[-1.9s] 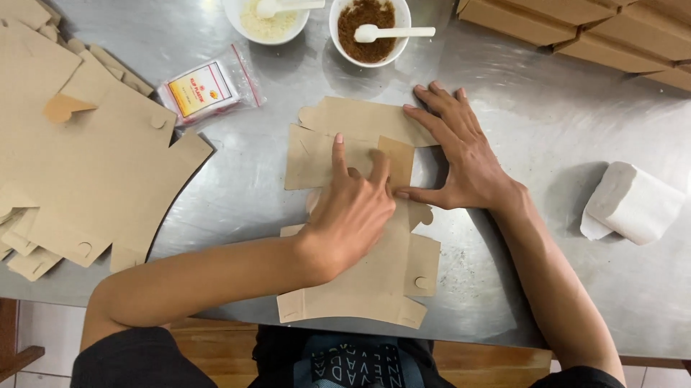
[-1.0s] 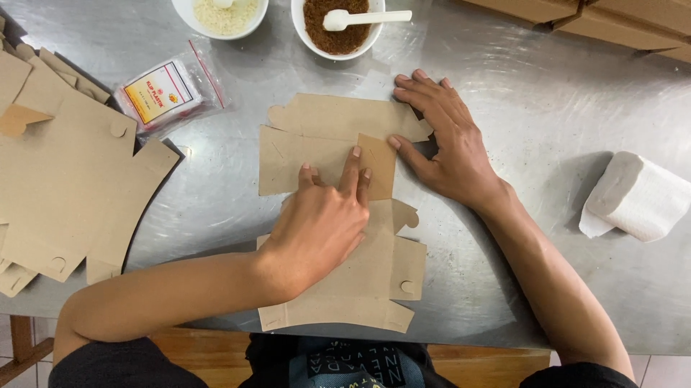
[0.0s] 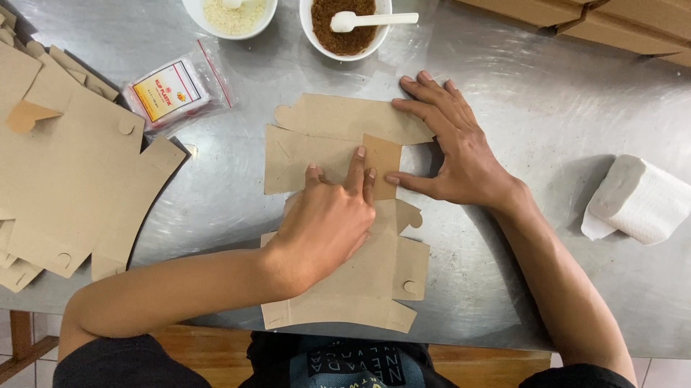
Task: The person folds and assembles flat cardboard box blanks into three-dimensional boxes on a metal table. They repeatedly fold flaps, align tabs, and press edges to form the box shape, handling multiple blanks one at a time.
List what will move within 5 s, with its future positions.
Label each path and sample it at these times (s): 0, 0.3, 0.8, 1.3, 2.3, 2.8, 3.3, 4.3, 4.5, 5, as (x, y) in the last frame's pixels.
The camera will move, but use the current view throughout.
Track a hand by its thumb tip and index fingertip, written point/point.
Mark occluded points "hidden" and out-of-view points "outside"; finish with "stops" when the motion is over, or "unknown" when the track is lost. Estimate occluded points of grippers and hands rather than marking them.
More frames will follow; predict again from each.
brown cardboard box blank: (347, 212) (347, 212) (347, 214) (346, 218) (335, 222) (318, 222) (328, 212) (334, 212) stops
left hand: (365, 225)/(370, 171) (365, 226)/(370, 170) (363, 229)/(369, 169) (357, 231)/(362, 171) (274, 160)/(254, 119) (264, 169)/(252, 136) (280, 165)/(291, 144) (304, 166)/(288, 126) (308, 179)/(296, 126) (305, 169)/(295, 128)
right hand: (387, 179)/(394, 101) (391, 154)/(398, 103) (388, 178)/(398, 94) (390, 191)/(397, 102) (376, 187)/(375, 104) (315, 183)/(296, 125) (333, 166)/(313, 141) stops

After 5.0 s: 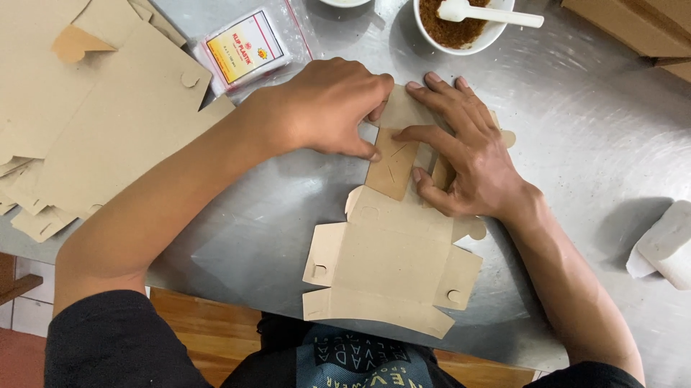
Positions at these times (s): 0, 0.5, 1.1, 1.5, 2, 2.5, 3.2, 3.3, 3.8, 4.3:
left hand: (372, 161)/(369, 115) (379, 126)/(363, 117) (379, 126)/(363, 115) (375, 162)/(366, 118) (374, 191)/(369, 111) (372, 169)/(371, 118) (377, 135)/(370, 118) (376, 144)/(371, 114) (369, 184)/(373, 112) (369, 178)/(375, 115)

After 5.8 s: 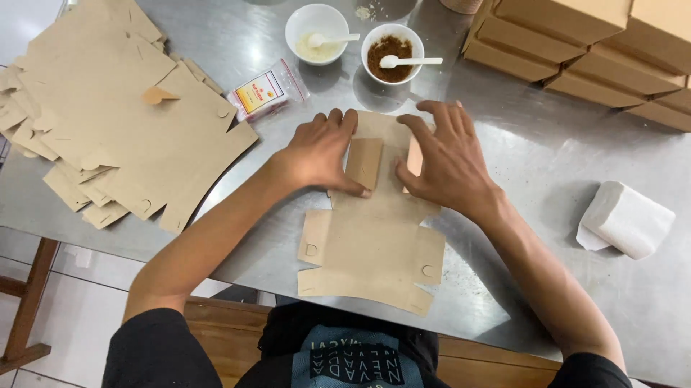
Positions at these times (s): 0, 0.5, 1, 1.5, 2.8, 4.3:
brown cardboard box blank: (376, 211) (389, 176) (385, 174) (373, 154) stops
left hand: (364, 196)/(352, 136) (336, 144)/(332, 133) (321, 205)/(332, 218) (329, 205)/(378, 180) (345, 226)/(384, 204) (344, 228)/(383, 204)
right hand: (401, 161)/(400, 121) (471, 150)/(483, 70) (497, 189)/(471, 208) (418, 210)/(399, 154) (413, 223)/(395, 138) (412, 218)/(395, 136)

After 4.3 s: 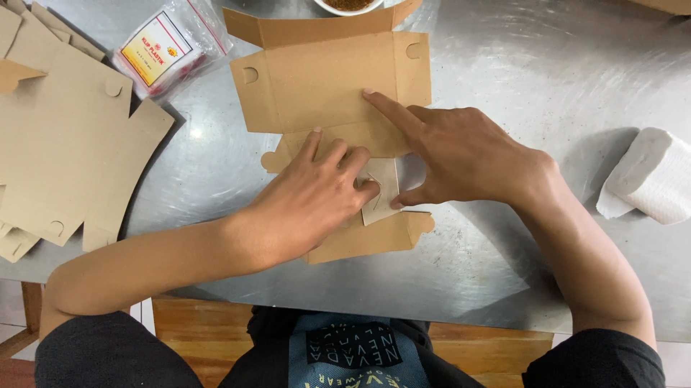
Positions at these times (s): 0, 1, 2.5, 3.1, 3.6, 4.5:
left hand: (315, 218)/(359, 187) (312, 221)/(360, 188) (304, 180)/(319, 106) (318, 208)/(324, 106) (315, 202)/(324, 106) (310, 196)/(325, 108)
right hand: (394, 207)/(367, 95) (395, 158)/(371, 87) (325, 182)/(306, 170) stops

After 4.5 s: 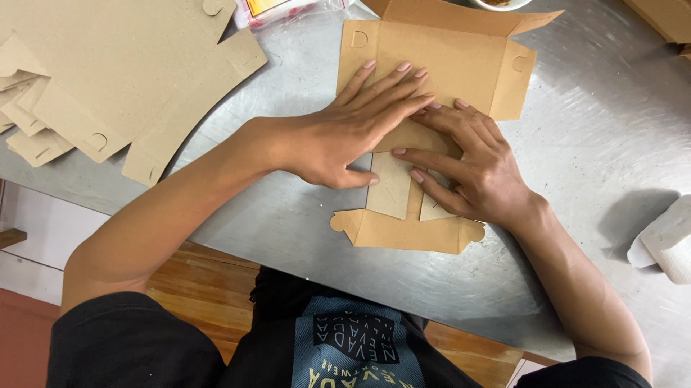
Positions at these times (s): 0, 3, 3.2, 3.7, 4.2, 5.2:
brown cardboard box blank: (423, 124) (437, 129) (437, 135) (498, 230) (413, 176) (376, 193)
left hand: (378, 180)/(434, 97) (363, 181)/(419, 162) (372, 191)/(380, 184) (497, 240)/(513, 227) (514, 59)/(522, 58) (471, 207)/(502, 124)
right hand: (412, 167)/(399, 153) outside/(619, 254) outside/(590, 273) (555, 250)/(541, 223) (511, 274)/(469, 247) (463, 213)/(465, 186)

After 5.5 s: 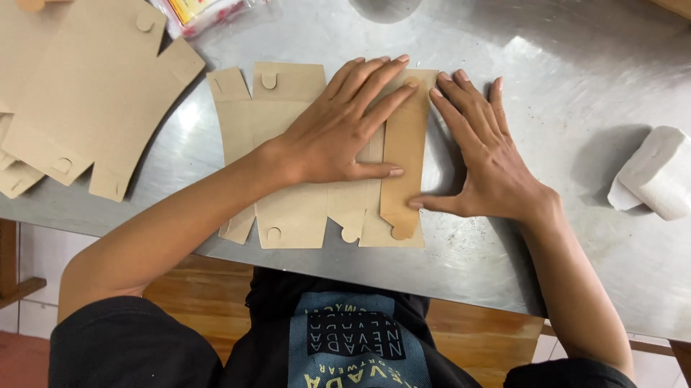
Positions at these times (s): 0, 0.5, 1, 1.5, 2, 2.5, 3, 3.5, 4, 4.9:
left hand: (404, 175)/(415, 85) (406, 172)/(397, 111) (413, 168)/(394, 115) (406, 161)/(389, 143) (404, 159)/(397, 139) stops
right hand: (408, 205)/(432, 92) (413, 186)/(437, 88) (417, 138)/(444, 83) (425, 117)/(440, 85) (419, 193)/(441, 89) (414, 191)/(439, 89) (421, 128)/(437, 93) (424, 149)/(436, 95) (417, 205)/(438, 93) (420, 129)/(436, 99)

